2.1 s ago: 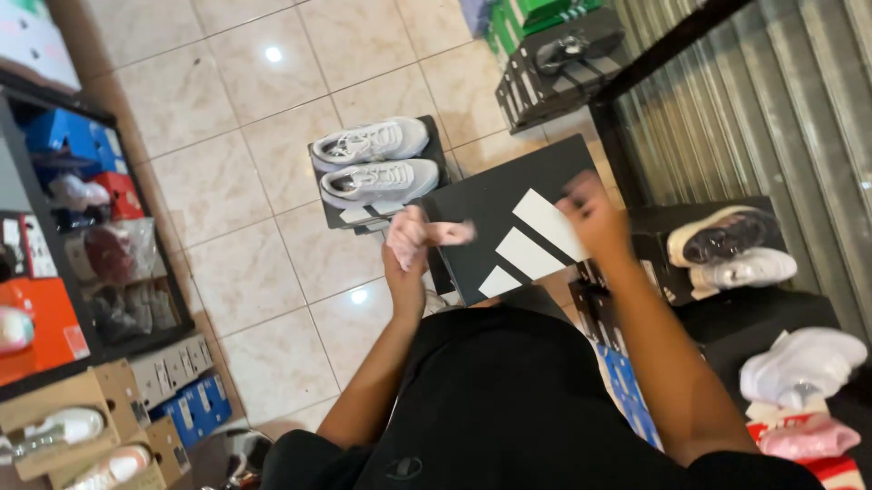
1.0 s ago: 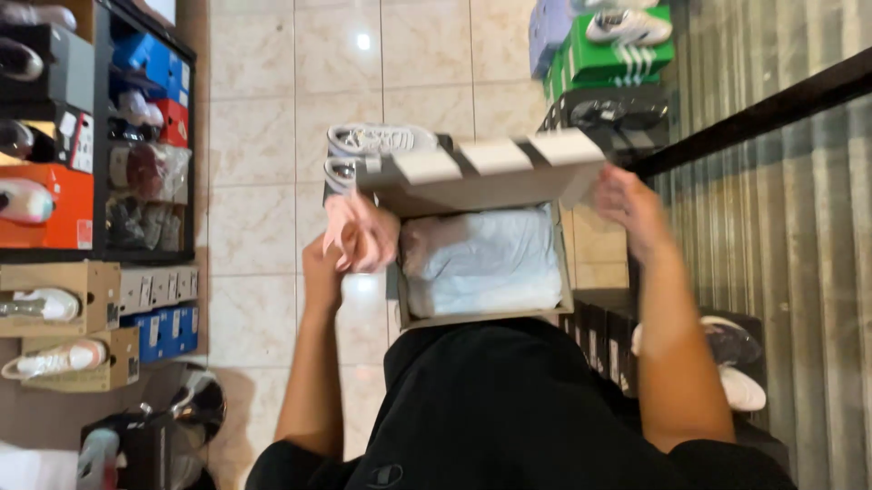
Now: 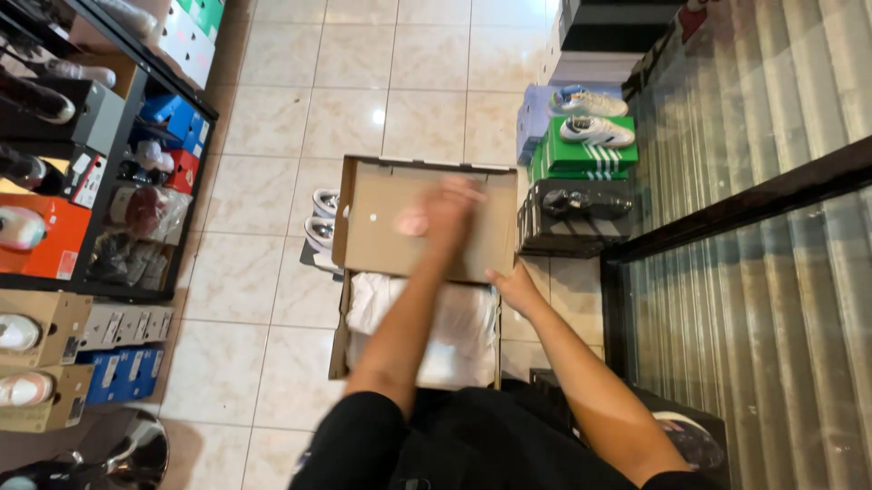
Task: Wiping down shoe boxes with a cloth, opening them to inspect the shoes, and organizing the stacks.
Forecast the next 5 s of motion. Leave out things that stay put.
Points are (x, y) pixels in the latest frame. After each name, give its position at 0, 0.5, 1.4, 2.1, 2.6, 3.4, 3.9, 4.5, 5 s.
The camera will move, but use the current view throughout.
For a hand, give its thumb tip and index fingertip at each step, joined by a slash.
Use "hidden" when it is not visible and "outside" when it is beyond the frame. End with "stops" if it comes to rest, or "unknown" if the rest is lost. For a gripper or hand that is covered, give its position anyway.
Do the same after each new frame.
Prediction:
pink cloth: (433, 208) (372, 213) (319, 417) outside outside outside outside outside outside
black Adidas shoe box: (425, 272) (433, 270) (422, 328) (322, 398) outside outside outside outside hidden
left hand: (466, 194)/(467, 185) (413, 194)/(404, 185) (326, 340)/(325, 365) outside/(221, 460) outside outside outside outside outside
right hand: (488, 274)/(492, 255) (489, 271)/(498, 254) (508, 312)/(518, 295) (450, 376)/(452, 365) outside outside outside outside outside

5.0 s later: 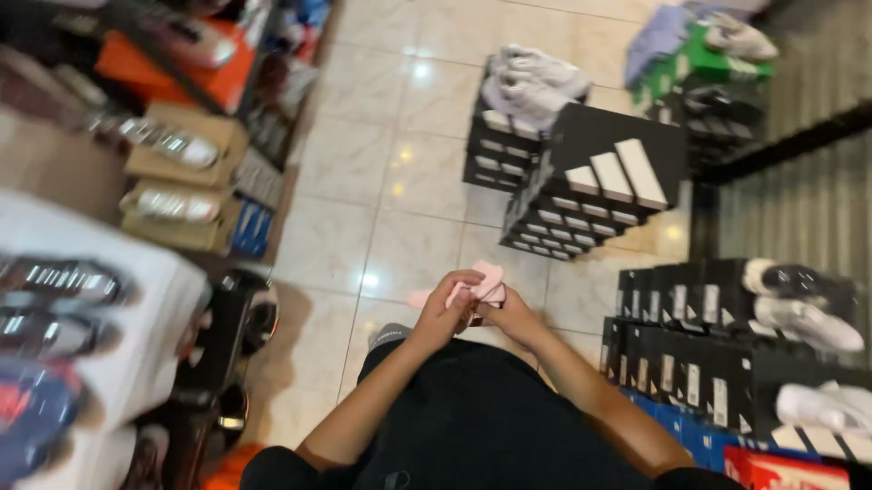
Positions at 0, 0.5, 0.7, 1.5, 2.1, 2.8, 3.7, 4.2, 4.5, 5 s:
pink cloth: (477, 286) (596, 183) (637, 149) (650, 139) (639, 151) (663, 126) (664, 164) (559, 226) (664, 227) (577, 181)
left hand: (462, 287)/(475, 281) (526, 172)/(526, 170) (546, 150)/(544, 152) (574, 118)/(556, 122) (577, 121)/(551, 124) (566, 116)/(555, 123) (567, 118)/(556, 124) (565, 125)/(553, 128) (569, 118)/(557, 121) (563, 120)/(551, 124)
right hand: (472, 310)/(476, 284) (616, 183)/(643, 186) (661, 148)/(677, 157) (625, 148)/(628, 132) (631, 146)/(630, 160) (624, 136)/(620, 122) (670, 153)/(664, 174) (585, 225)/(567, 212) (661, 225)/(652, 212) (599, 177)/(604, 178)

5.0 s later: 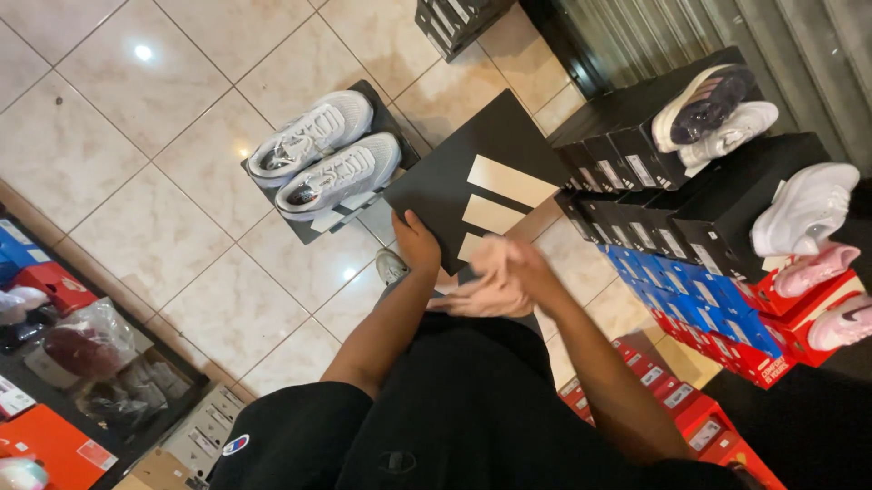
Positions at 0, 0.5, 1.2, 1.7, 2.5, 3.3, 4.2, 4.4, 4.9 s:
pink cloth: (488, 279) (442, 180) (426, 229) (402, 240) (427, 290) (440, 77) (367, 117) (363, 120) (350, 125)
black Adidas shoe box: (477, 181) (476, 177) (476, 183) (473, 184) (480, 192) (438, 137) stops
left hand: (407, 210)/(395, 208) (405, 213)/(396, 211) (407, 233)/(386, 220) (386, 218)/(384, 211) (448, 255)/(433, 273) (476, 60)/(461, 41) (392, 84)/(383, 71) (384, 89)/(374, 61) (375, 84)/(358, 64)
right hand: (504, 262)/(504, 244) (442, 234)/(435, 205) (437, 231)/(426, 225) (486, 180)/(510, 115) (516, 162)/(521, 130) (493, 93)/(492, 54) (498, 89)/(499, 54) (493, 85)/(493, 51) (492, 86)/(493, 51)

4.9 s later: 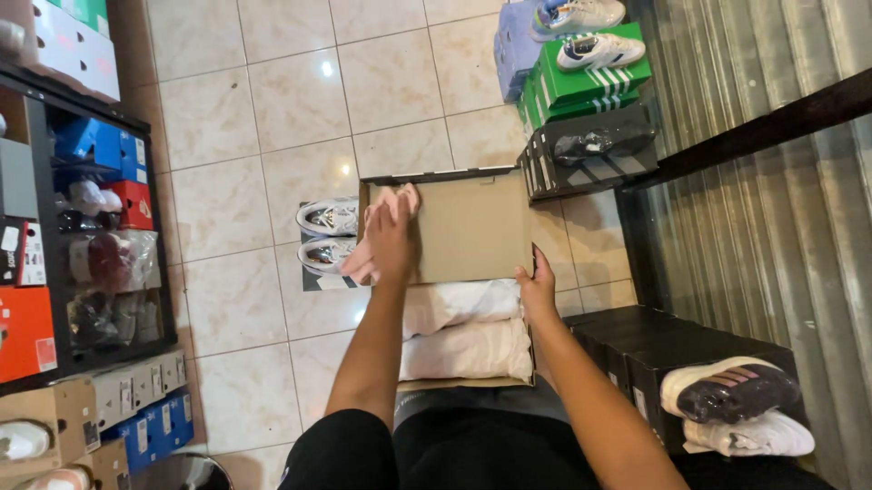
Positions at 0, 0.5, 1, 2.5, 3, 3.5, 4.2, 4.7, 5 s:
pink cloth: (379, 234) (433, 365) (352, 366) (552, 306) (557, 317) (605, 255) (517, 292) (502, 293) (486, 285)
black Adidas shoe box: (452, 276) (458, 284) (459, 335) (604, 272) (595, 285) (610, 286) stops
black Adidas shoe box: hidden hidden (408, 329) (408, 329) (408, 329) (408, 329) (408, 329) (469, 359) (490, 359)
left hand: (417, 215)/(413, 195) (446, 350)/(458, 352) (368, 342)/(363, 331) (563, 290)/(554, 294) (568, 299)/(561, 304) (602, 236)/(602, 241) (410, 311)/(398, 301) (411, 330)/(404, 318) (414, 326)/(408, 320)
right hand: (519, 265)/(534, 238) (528, 288)/(541, 256) (508, 327)/(527, 318) (641, 266)/(649, 263) (633, 285)/(649, 278) (615, 238)/(602, 244) (483, 325)/(483, 309) (463, 313)/(461, 293) (439, 297)/(442, 297)

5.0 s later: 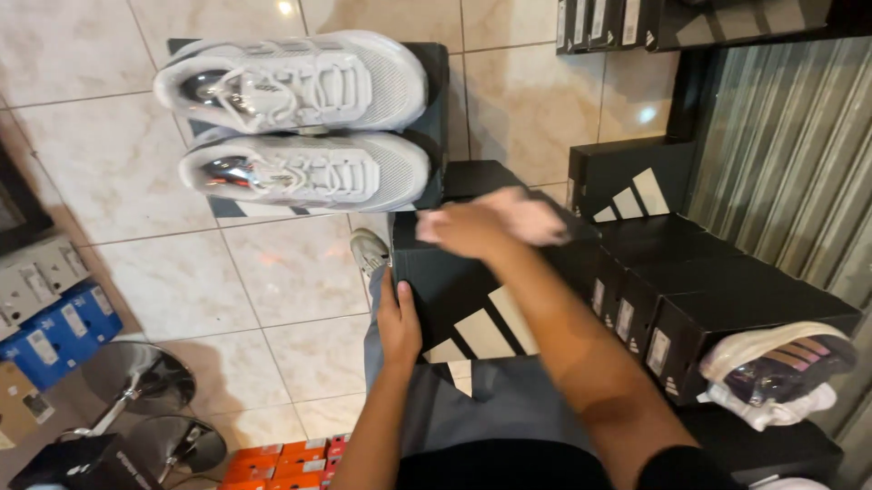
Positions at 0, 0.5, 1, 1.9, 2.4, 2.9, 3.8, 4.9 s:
pink cloth: (511, 218) (550, 217) (622, 249) (508, 312) (509, 330) (591, 244) (557, 365) (412, 293)
black Adidas shoe box: (488, 286) (490, 288) (488, 291) (484, 280) (474, 274) (458, 273) (483, 267) (503, 271)
left hand: (403, 285)/(391, 265) (411, 283)/(399, 263) (414, 282)/(403, 263) (412, 282)/(404, 258) (416, 284)/(404, 260) (422, 282)/(411, 263) (427, 280)/(410, 257) (394, 260)/(388, 226)
right hand: (438, 232)/(441, 227) (479, 238)/(471, 233) (545, 229)/(555, 235) (473, 350)/(472, 312) (470, 373)/(464, 343) (574, 264)/(604, 231) (586, 358)/(558, 325) (521, 315)/(595, 269)

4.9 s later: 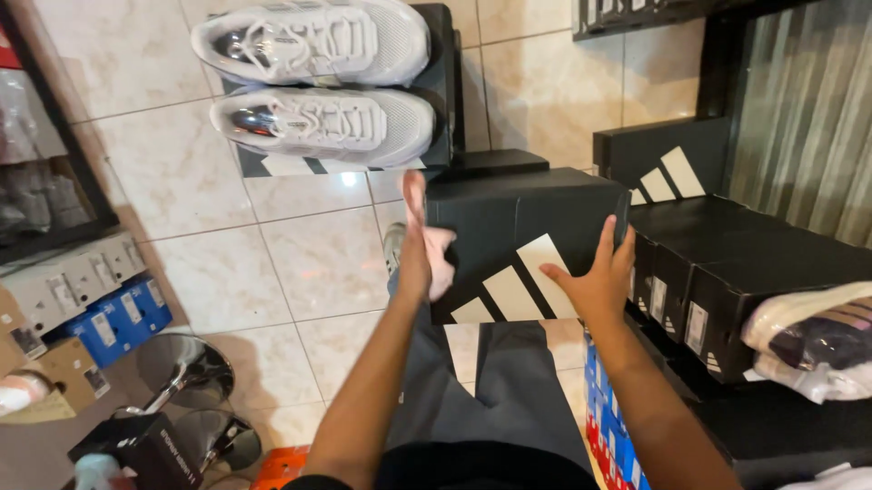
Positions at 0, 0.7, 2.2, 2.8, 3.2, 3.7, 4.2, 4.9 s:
pink cloth: (426, 242) (433, 324) (493, 89) (354, 379) (408, 321) (600, 311) (640, 217) (628, 231)
black Adidas shoe box: (525, 248) (552, 245) (517, 184) (532, 270) (505, 260) (694, 185) (709, 157) (679, 172)
left hand: (408, 205)/(403, 181) (409, 304)/(410, 270) (522, 128)/(516, 96) (343, 308)/(353, 350) (423, 272)/(400, 245) (595, 263)/(570, 258) (642, 186)/(634, 179) (628, 209)/(619, 203)
right hand: (539, 272)/(613, 219) (718, 214)/(666, 194) (606, 182)/(630, 149) (713, 268)/(621, 243) (578, 263)/(601, 235) (842, 156)/(823, 157) (797, 122)/(790, 126) (747, 147)/(749, 140)

